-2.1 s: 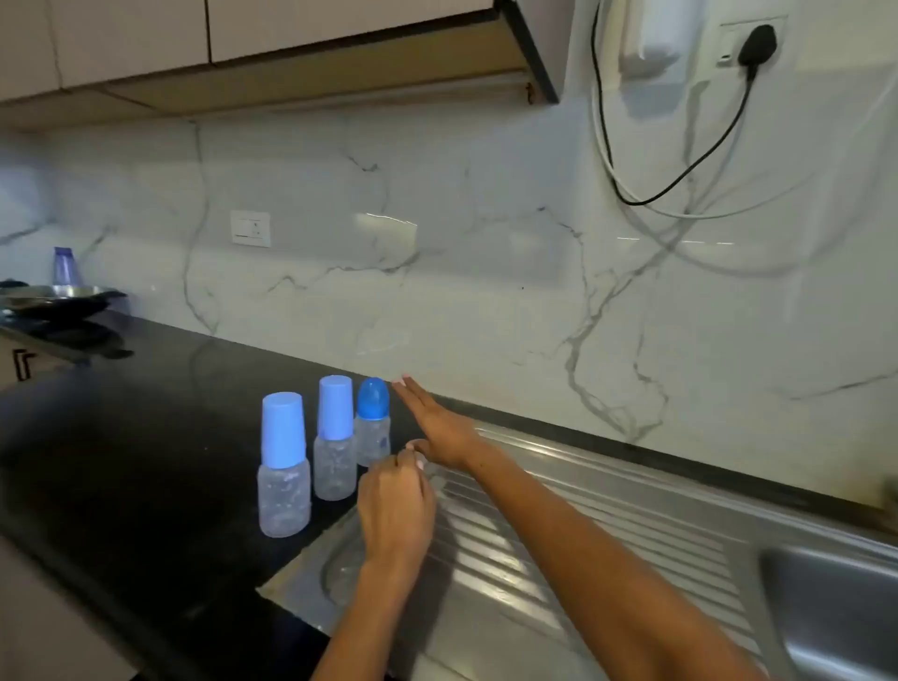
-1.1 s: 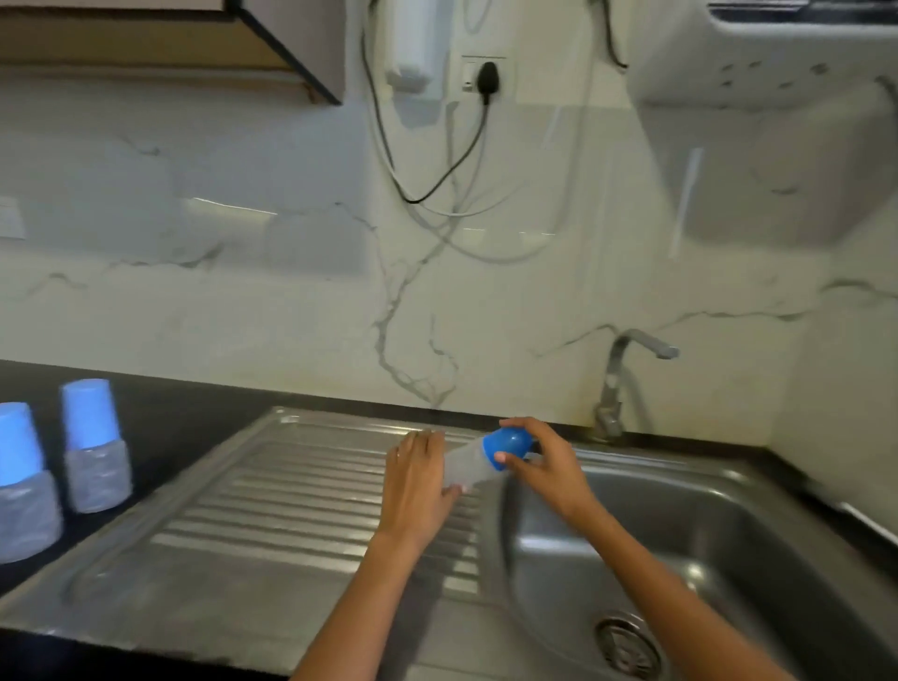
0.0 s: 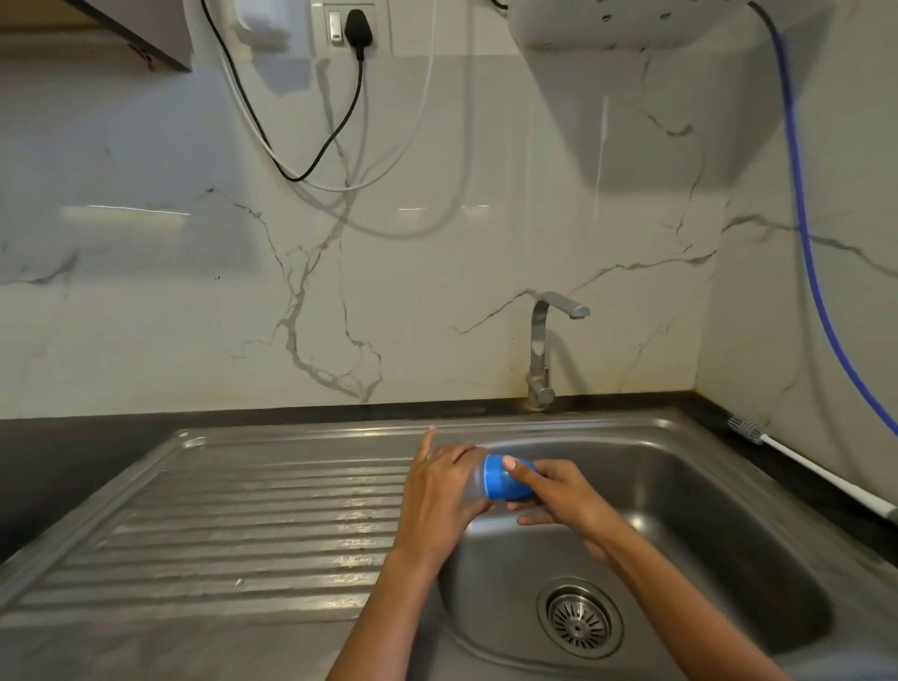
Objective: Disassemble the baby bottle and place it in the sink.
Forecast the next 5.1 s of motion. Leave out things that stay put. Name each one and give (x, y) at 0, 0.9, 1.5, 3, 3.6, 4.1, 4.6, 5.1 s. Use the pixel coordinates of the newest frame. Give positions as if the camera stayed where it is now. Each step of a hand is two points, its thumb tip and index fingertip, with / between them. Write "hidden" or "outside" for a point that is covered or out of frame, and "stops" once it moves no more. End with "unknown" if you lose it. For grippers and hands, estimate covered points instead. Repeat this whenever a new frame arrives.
short clear baby bottle body: (467, 480) (470, 472) (471, 465) (417, 453) (456, 474) (450, 480) (470, 491) (481, 481)
dark blue domed bottle cap: (511, 477) (510, 467) (513, 458) (571, 450) (505, 591) (504, 600) stops
bright blue screw ring: hidden hidden hidden (441, 432) (480, 467) (475, 471) (500, 481) (515, 471)
clear silicone nipple: hidden hidden hidden (456, 419) (499, 459) (496, 465) (521, 471) (535, 463)
left hand: (501, 488)/(495, 445) (482, 489)/(484, 446) (497, 487)/(488, 442) (460, 457)/(433, 418) (494, 483)/(473, 435) (487, 493)/(467, 444) (499, 513)/(479, 444) (506, 508)/(484, 444)
right hand: (504, 459)/(499, 471) (505, 455)/(500, 457) (492, 464)/(501, 441) (555, 474)/(557, 431) (520, 607)/(515, 575) (501, 518)/(498, 479) (491, 473)/(498, 475) (509, 457)/(502, 471)

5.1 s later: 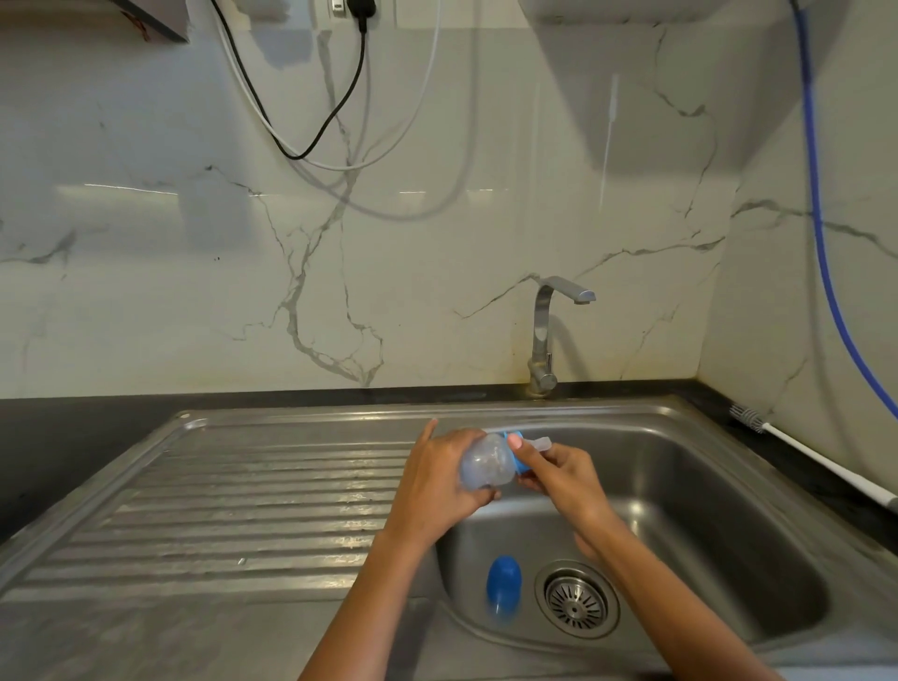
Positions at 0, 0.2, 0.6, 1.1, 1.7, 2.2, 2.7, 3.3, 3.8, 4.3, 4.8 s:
short clear baby bottle body: (483, 462) (478, 455) (474, 453) (472, 454) (482, 457) (482, 460) (482, 460) (494, 481) (504, 525) (496, 541) (496, 541)
bright blue screw ring: (516, 452) (511, 445) (507, 439) (508, 445) (517, 455) (523, 456) (542, 452) (572, 475) (598, 493) (588, 494) (577, 506)
clear silicone nipple: (537, 445) (533, 439) (528, 432) (529, 440) (536, 455) (539, 457) (511, 457) (542, 479) (594, 518) (585, 521) (583, 539)
left hand: (507, 488)/(486, 425) (494, 477)/(483, 421) (505, 481)/(486, 422) (493, 482)/(479, 423) (482, 475)/(482, 424) (484, 478)/(482, 423) (489, 484)/(480, 422) (494, 505)/(492, 448) (497, 539)/(477, 513) (510, 486)/(489, 480) (503, 472)/(503, 470)
right hand: (511, 439)/(504, 453) (509, 439)/(502, 445) (514, 450)/(510, 402) (508, 467)/(501, 425) (502, 453)/(500, 439) (503, 458)/(503, 440) (516, 447)/(516, 438) (545, 469)/(540, 464) (584, 502)/(583, 499) (578, 506)/(576, 505) (580, 533)/(578, 511)

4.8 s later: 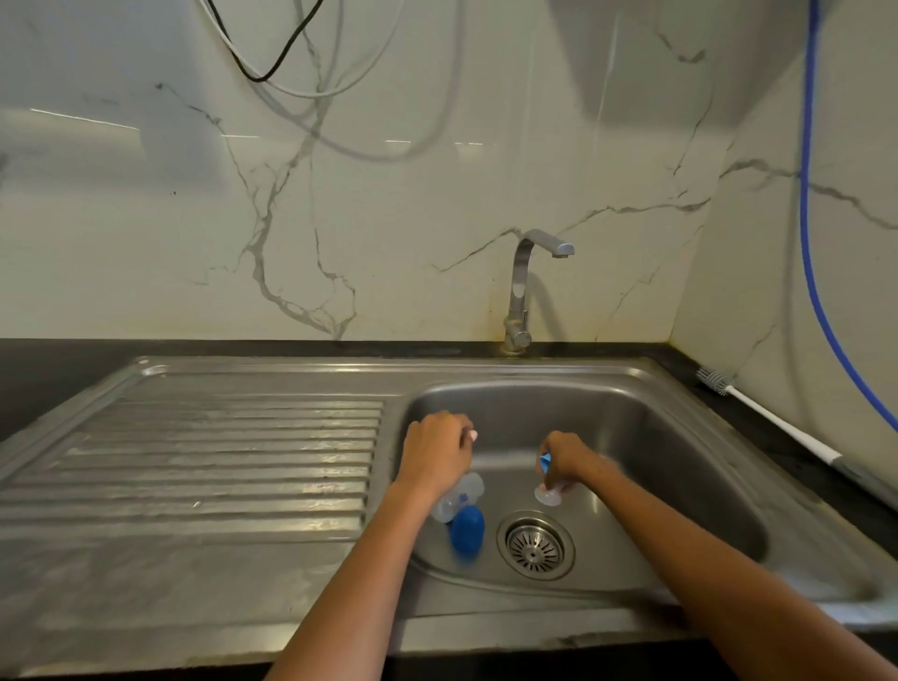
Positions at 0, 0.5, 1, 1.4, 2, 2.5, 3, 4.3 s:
bright blue screw ring: (544, 462) (543, 474) (542, 484) (539, 498) (548, 498) stops
clear silicone nipple: (547, 493) (507, 499) (512, 507) stops
tall clear baby bottle body: hidden hidden hidden hidden outside outside outside (493, 464)
light blue flat-topped bottle cap: hidden hidden hidden hidden outside outside outside (474, 388)
periwinkle screw ring: hidden hidden hidden hidden outside outside hidden (483, 417)
left hand: (472, 427)/(473, 425) (478, 428)/(479, 424) (481, 432)/(483, 427) (491, 433)/(493, 426) (400, 385)/(407, 386) outside outside (481, 379)/(471, 349)
right hand: (546, 488)/(545, 467) (505, 492)/(515, 475) (548, 503)/(550, 486) (555, 507)/(534, 477) (459, 393)/(455, 403) (149, 444)/(141, 443) (117, 446)/(104, 444) (474, 428)/(472, 406)

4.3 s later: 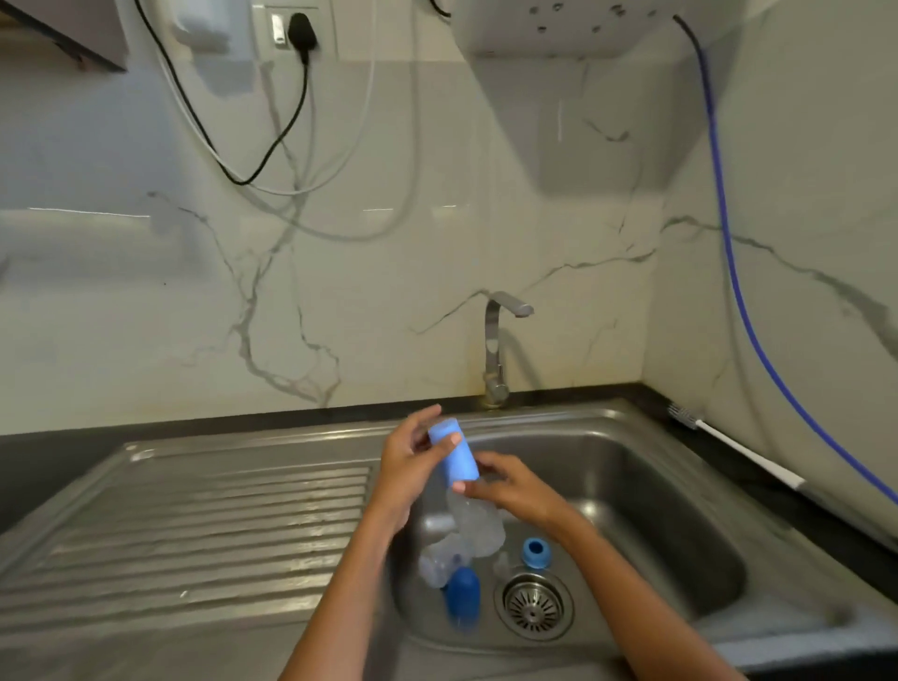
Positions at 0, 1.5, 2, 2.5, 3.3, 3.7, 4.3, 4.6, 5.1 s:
tall clear baby bottle body: (477, 521) (495, 529) (582, 511) (636, 523) (487, 493) (474, 489) (460, 489) (462, 480) (463, 481)
light blue flat-topped bottle cap: (452, 447) (463, 450) (475, 473) (574, 549) (568, 564) stops
periwinkle screw ring: (463, 475) (474, 477) (556, 463) (610, 474) (508, 456) (501, 466) (491, 458) (494, 452) (494, 468)
clear silicone nipple: hidden hidden (541, 445) (598, 456) (522, 442) (520, 456) (510, 448) (510, 441) (515, 465)
left hand: (456, 438)/(446, 410) (469, 445)/(478, 443) (491, 464)/(481, 475) (582, 556)/(567, 525) (526, 516)/(493, 468) (503, 508)/(482, 458) (482, 516)/(478, 474) (487, 508)/(478, 465) (480, 501)/(467, 437)
right hand: (453, 487)/(452, 465) (460, 488)/(460, 486) (538, 482)/(555, 463) (593, 489)/(611, 469) (495, 465)/(504, 464) (487, 459)/(493, 470) (482, 468)/(483, 453) (496, 465)/(484, 425) (487, 480)/(487, 430)

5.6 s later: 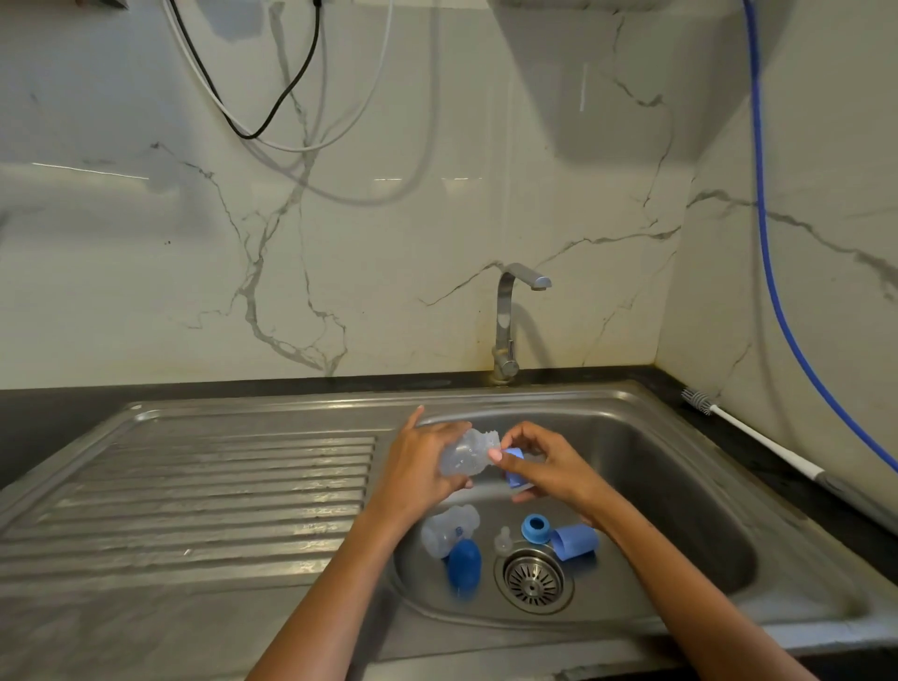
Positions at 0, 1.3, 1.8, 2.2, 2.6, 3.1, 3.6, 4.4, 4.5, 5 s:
tall clear baby bottle body: (466, 454) (510, 492) (510, 501) stops
periwinkle screw ring: (515, 468) (575, 455) (555, 459) (485, 466) (485, 445) (488, 449) (480, 442) (477, 441) (481, 443) (480, 453)
left hand: (482, 473)/(471, 410) (513, 501)/(498, 479) (508, 459)/(501, 435) (509, 483)/(491, 428) (496, 459)/(483, 423) (498, 459)/(496, 433) (482, 446)/(484, 427) (484, 447)/(485, 424) (488, 450)/(488, 427) (487, 459)/(486, 434)
right hand: (492, 457)/(498, 450) (550, 453)/(558, 449) (558, 460)/(554, 472) (489, 466)/(491, 456) (499, 453)/(494, 434) (498, 454)/(499, 445) (497, 445)/(489, 428) (495, 443)/(492, 432) (494, 445)/(493, 435) (490, 459)/(484, 444)

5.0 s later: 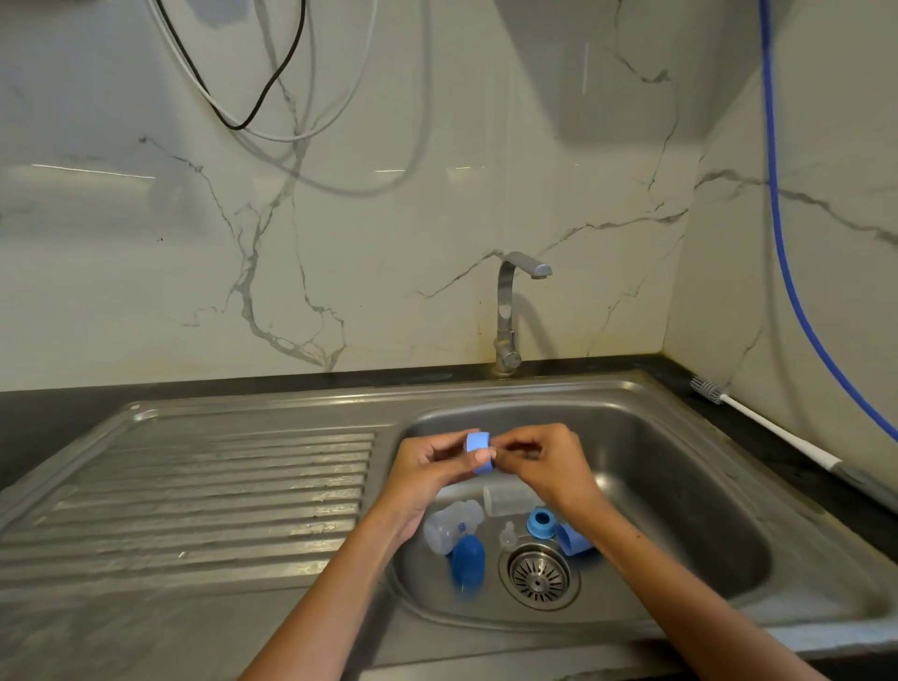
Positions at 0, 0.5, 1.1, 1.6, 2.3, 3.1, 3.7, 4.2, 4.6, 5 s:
periwinkle screw ring: (478, 451) (486, 452) (590, 535) (604, 583) (604, 583) (604, 583) hidden hidden hidden hidden
clear silicone nipple: hidden hidden (475, 450) (486, 458) (568, 492) (566, 501) hidden hidden hidden hidden
baby bottle with light blue cap: hidden hidden hidden hidden hidden hidden outside outside outside (311, 439)
left hand: (487, 456)/(487, 430) (477, 440)/(491, 446) (470, 447)/(472, 449) (480, 450)/(481, 452) (487, 447)/(483, 450) (459, 429)/(464, 421) outside outside outside (335, 449)/(329, 388)
right hand: (491, 456)/(485, 441) (486, 462)/(488, 430) (577, 536)/(594, 524) (525, 482)/(519, 462) (568, 490)/(570, 482) (502, 429)/(511, 436) (76, 494)/(80, 503) outside (68, 490)/(70, 490) (386, 400)/(394, 424)

